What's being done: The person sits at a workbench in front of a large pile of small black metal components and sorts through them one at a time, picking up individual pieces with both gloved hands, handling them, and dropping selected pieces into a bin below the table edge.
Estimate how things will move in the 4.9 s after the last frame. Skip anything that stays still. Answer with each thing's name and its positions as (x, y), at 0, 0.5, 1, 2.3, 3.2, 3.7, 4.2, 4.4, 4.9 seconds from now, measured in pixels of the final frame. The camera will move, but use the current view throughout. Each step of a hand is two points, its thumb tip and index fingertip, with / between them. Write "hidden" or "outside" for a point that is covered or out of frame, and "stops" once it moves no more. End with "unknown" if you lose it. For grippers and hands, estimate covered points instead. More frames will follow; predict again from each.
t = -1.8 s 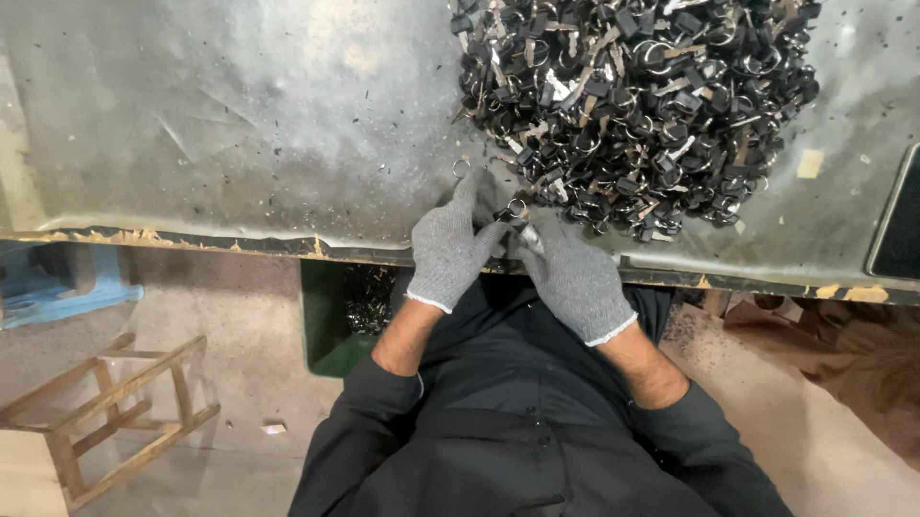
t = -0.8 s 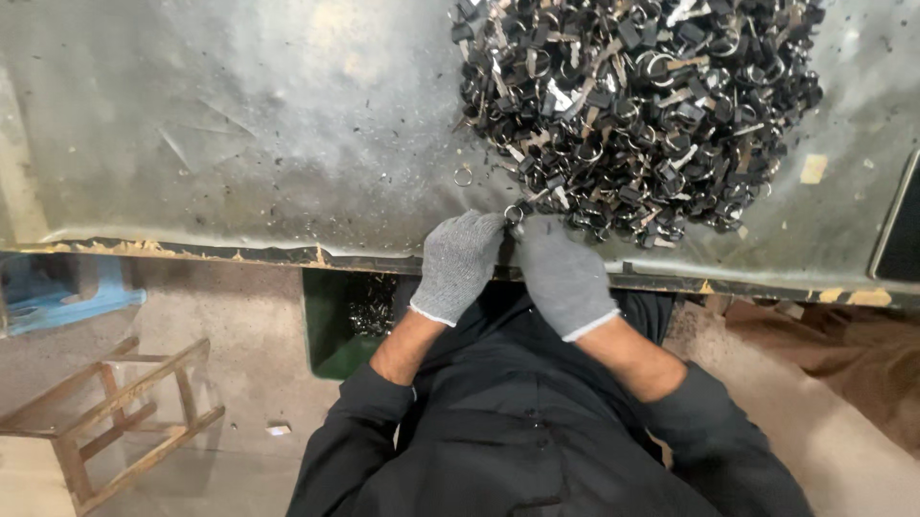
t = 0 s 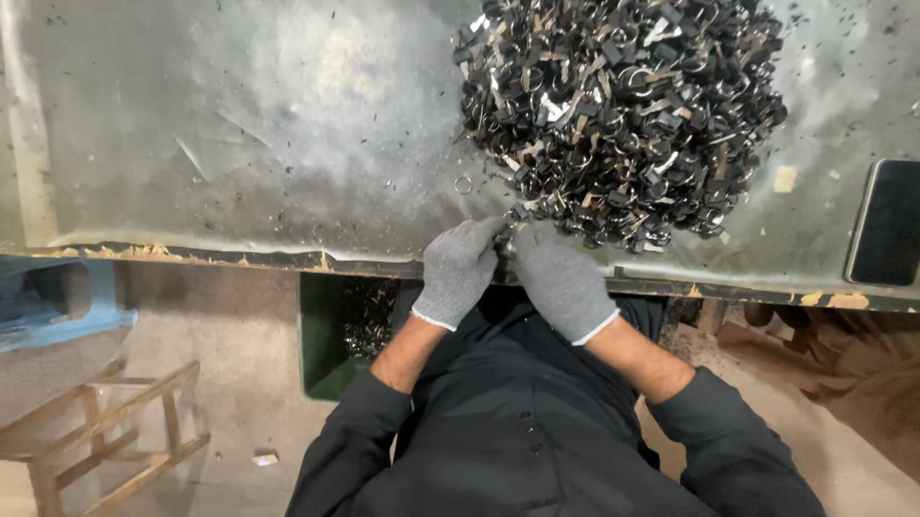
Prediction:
left hand: (490, 245)/(500, 217) (492, 247)/(494, 234) (496, 254)/(494, 248) (496, 240)/(478, 203) (484, 242)/(483, 233) (485, 246)/(489, 232) (491, 249)/(493, 235) (485, 245)/(491, 221) (490, 250)/(483, 246)
right hand: (522, 257)/(535, 249) (519, 256)/(533, 240) (506, 259)/(516, 249) (514, 263)/(529, 239) (519, 242)/(524, 228) (512, 255)/(525, 247) (511, 239)/(516, 206) (519, 250)/(525, 225) (525, 257)/(530, 220)

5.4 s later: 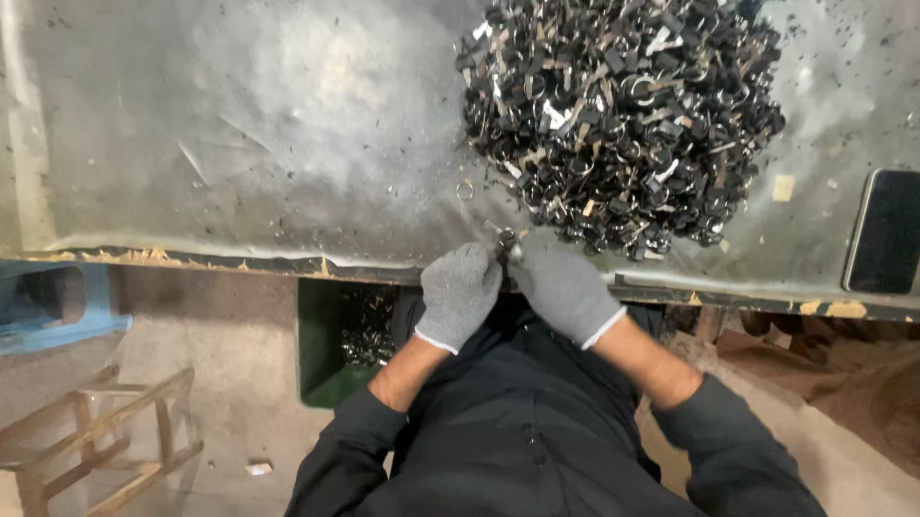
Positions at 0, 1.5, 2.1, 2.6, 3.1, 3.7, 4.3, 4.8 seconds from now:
small metal blade tool: (515, 253) (514, 254) (515, 273) (522, 254) (517, 251) (516, 240) (511, 256) (511, 253)
left hand: (495, 267)/(487, 265) (481, 263)/(477, 259) (541, 215)/(537, 206) (500, 257)/(494, 236) (497, 256)/(499, 243) (492, 253)/(503, 223) (495, 259)/(493, 245) (501, 269)/(490, 270)
right hand: (509, 270)/(516, 258) (516, 266)/(529, 249) (520, 290)/(529, 272) (518, 270)/(530, 253) (526, 261)/(539, 256) (520, 249)/(527, 236) (519, 264)/(527, 246) (511, 273)/(524, 265)

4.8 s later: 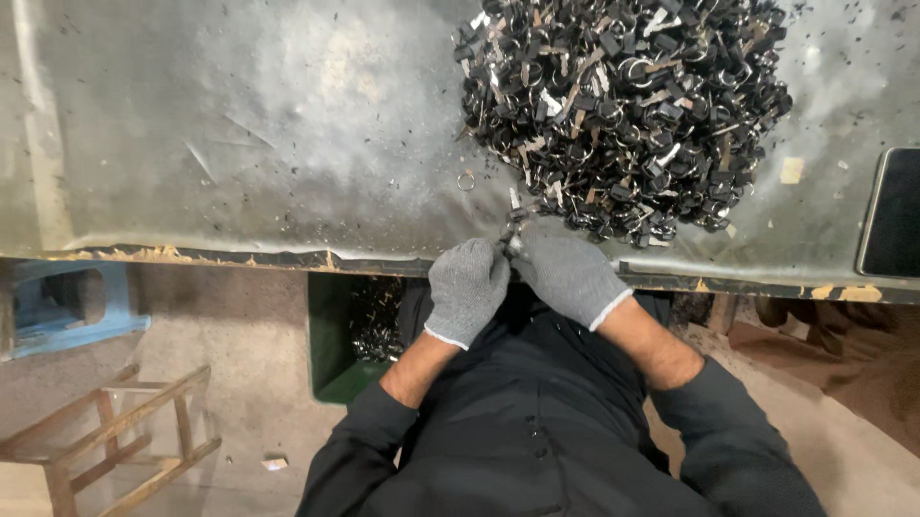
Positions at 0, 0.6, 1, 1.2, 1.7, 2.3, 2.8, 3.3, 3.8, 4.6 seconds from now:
small metal blade tool: (515, 244) (531, 254) (525, 234) (518, 234) (533, 215) (519, 232) (524, 229) (526, 234) (527, 239) (530, 253)
left hand: (504, 260)/(493, 261) (515, 239)/(520, 223) (502, 243)/(499, 228) (499, 240)/(501, 228) (506, 237)/(502, 225) (503, 242)/(503, 229) (504, 242)/(502, 233) (494, 241)/(507, 213) (501, 241)/(490, 237) (417, 282)/(405, 281)
right hand: (515, 264)/(528, 255) (533, 271)/(545, 260) (516, 253)/(522, 231) (533, 238)/(541, 233) (532, 240)/(547, 235) (531, 238)/(537, 224) (523, 249)/(535, 234) (522, 239)/(530, 228) (533, 254)/(538, 240) (533, 262)/(542, 250)

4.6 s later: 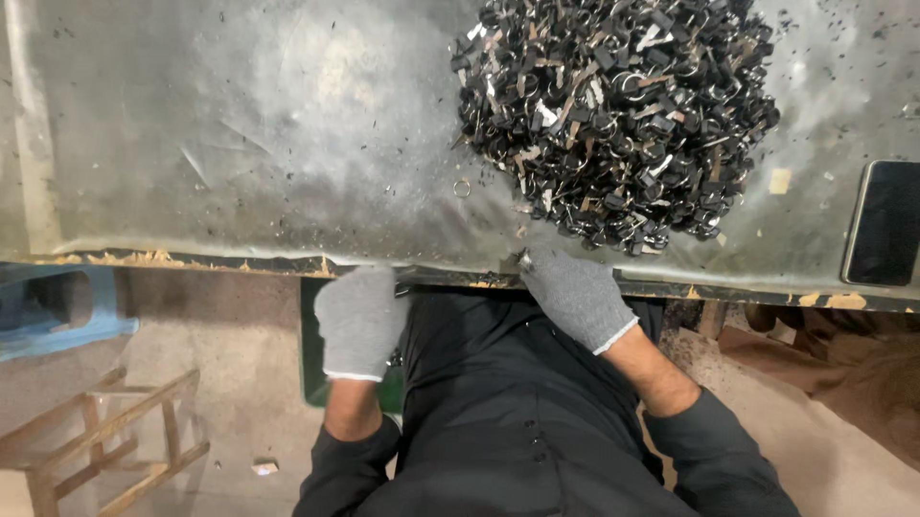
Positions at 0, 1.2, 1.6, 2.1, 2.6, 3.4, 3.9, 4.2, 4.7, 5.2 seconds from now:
small metal blade tool: (525, 260) (527, 239) (521, 242) (519, 236) (526, 253) (520, 249) (521, 250) (521, 250) (521, 251) hidden
left hand: (412, 289)/(400, 288) (504, 245)/(499, 217) (493, 248)/(501, 228) (494, 251)/(503, 237) (467, 238)/(484, 197) (495, 250)/(485, 213) (493, 246)/(493, 235) stops
right hand: (528, 269)/(536, 257) (528, 260)/(538, 231) (527, 258)/(540, 242) (535, 256)/(537, 245) (525, 268)/(536, 235) (518, 257)/(533, 227) (529, 248)/(525, 205) (528, 246)/(528, 225) (524, 247)/(525, 196) (531, 242)/(537, 228)

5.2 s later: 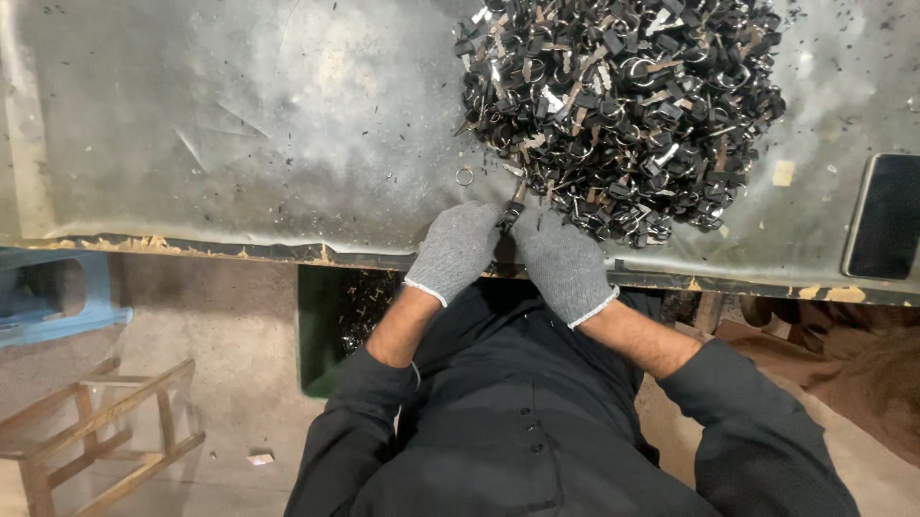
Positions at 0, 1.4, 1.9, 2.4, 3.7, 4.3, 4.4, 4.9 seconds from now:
small metal blade tool: hidden (521, 235) (521, 229) (516, 225) (527, 209) (518, 231) stops
left hand: (493, 230)/(493, 224) (486, 244)/(499, 221) (488, 242)/(496, 223) (493, 236)/(495, 226) (494, 232)/(494, 209) (494, 242)/(488, 243) (497, 240)/(493, 238) (488, 191)/(499, 176)
right hand: (533, 232)/(539, 217) (525, 247)/(539, 231) (522, 237)/(534, 226) (524, 233)/(533, 206) (519, 226)/(534, 209) (513, 244)/(525, 236) (522, 239)/(531, 234) (518, 250)/(530, 232)

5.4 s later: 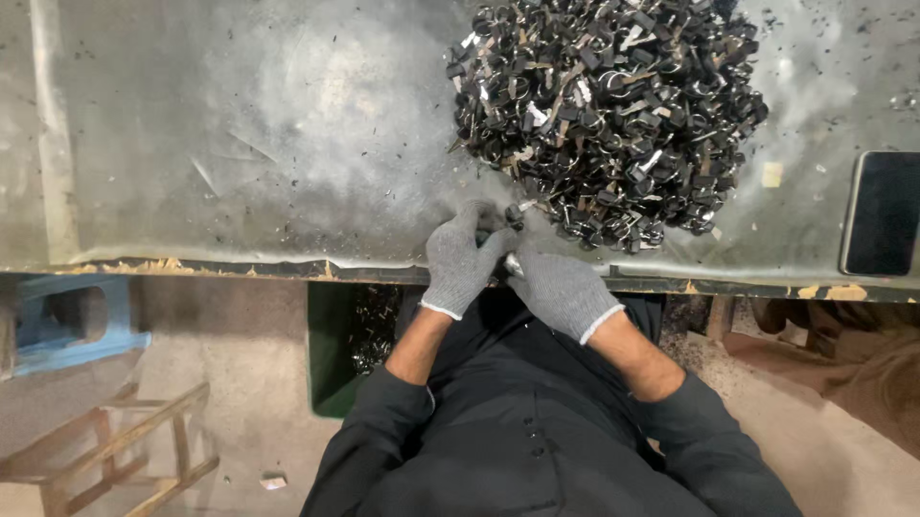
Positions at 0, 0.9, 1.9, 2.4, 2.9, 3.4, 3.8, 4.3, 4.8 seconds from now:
small metal blade tool: (513, 264) (514, 238) (517, 226) (507, 249) (517, 240) (514, 236) (518, 239) (516, 265) (528, 242)
left hand: (510, 235)/(493, 216) (492, 243)/(497, 229) (486, 243)/(482, 215) (493, 255)/(486, 255) (494, 253)/(488, 255) (496, 246)/(489, 248) (493, 250)/(487, 251) (493, 228)/(511, 197) (495, 241)/(497, 215)
right hand: (515, 273)/(526, 244) (521, 249)/(529, 213) (507, 249)/(516, 235) (512, 260)/(525, 250) (519, 250)/(524, 200) (518, 248)/(529, 227) (525, 253)/(533, 210) (516, 275)/(527, 251) (521, 257)/(538, 241)

